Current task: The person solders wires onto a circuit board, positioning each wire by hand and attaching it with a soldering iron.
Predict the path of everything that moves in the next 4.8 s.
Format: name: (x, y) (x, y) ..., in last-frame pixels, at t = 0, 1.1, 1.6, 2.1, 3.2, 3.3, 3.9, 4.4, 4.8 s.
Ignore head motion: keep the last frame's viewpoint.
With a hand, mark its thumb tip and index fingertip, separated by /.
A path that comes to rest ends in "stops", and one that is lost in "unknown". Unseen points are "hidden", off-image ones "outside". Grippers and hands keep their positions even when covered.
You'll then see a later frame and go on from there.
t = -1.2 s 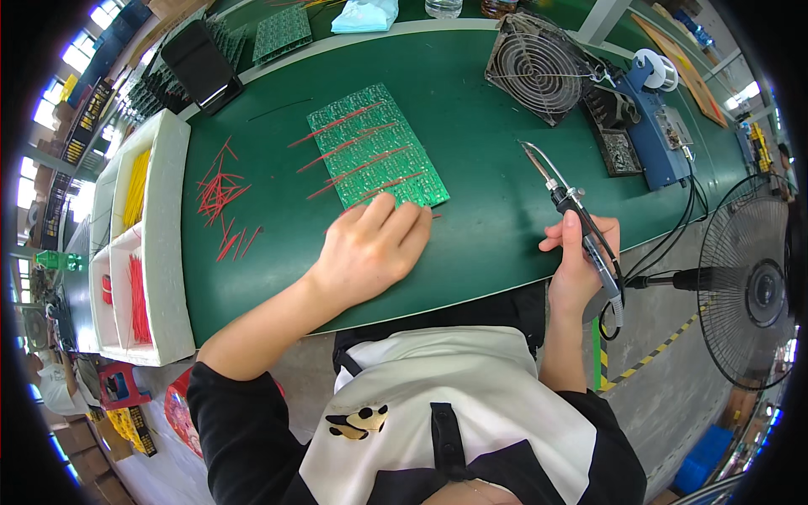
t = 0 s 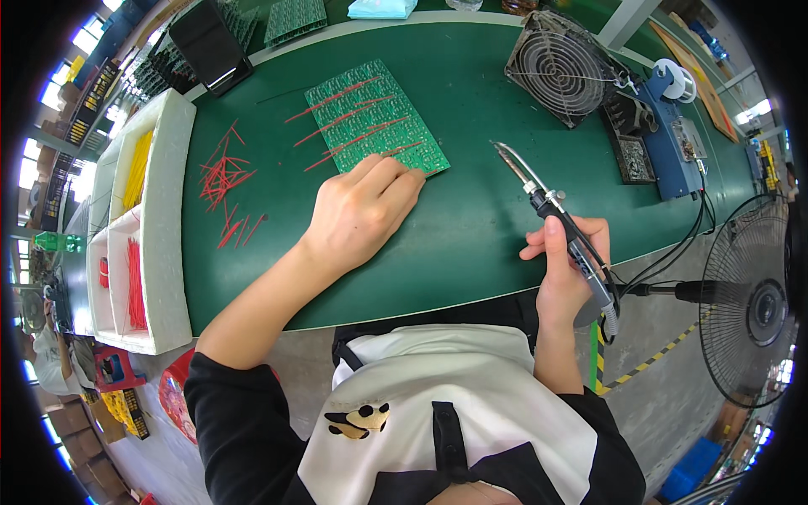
soldering iron: (558, 217) (523, 231) (532, 227) (524, 229) (527, 225) (531, 222) (516, 193) (512, 196) (535, 188)
right hand: (550, 220)/(565, 220) (510, 235)/(528, 230) (531, 227)/(539, 231) (515, 229)/(531, 227) (523, 227)/(534, 227) (527, 220)/(535, 225) (506, 191)/(515, 194) (500, 194)/(511, 194) (531, 189)/(537, 194)

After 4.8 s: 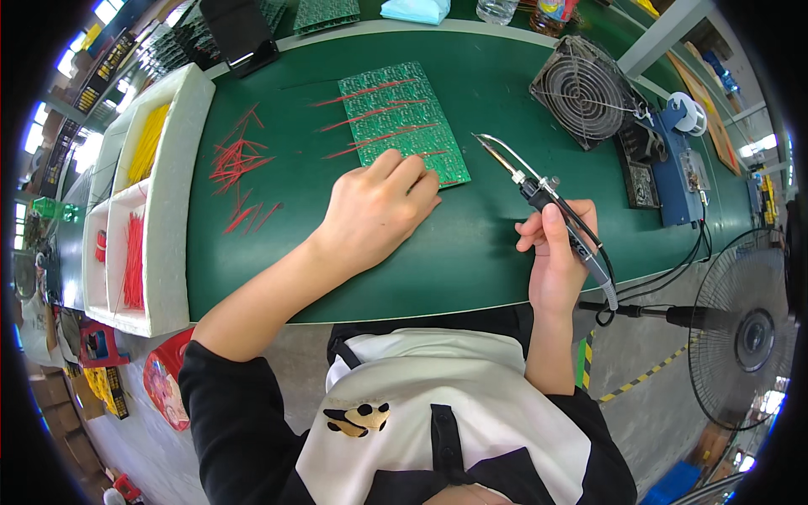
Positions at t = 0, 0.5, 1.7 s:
short red wire: (446, 184) hidden (426, 231)
left hand: (423, 197)/(425, 186) (434, 254)/(442, 235) (144, 153)/(145, 154)
right hand: (549, 206)/(553, 211) (568, 210)/(567, 212) (560, 200)/(560, 207)

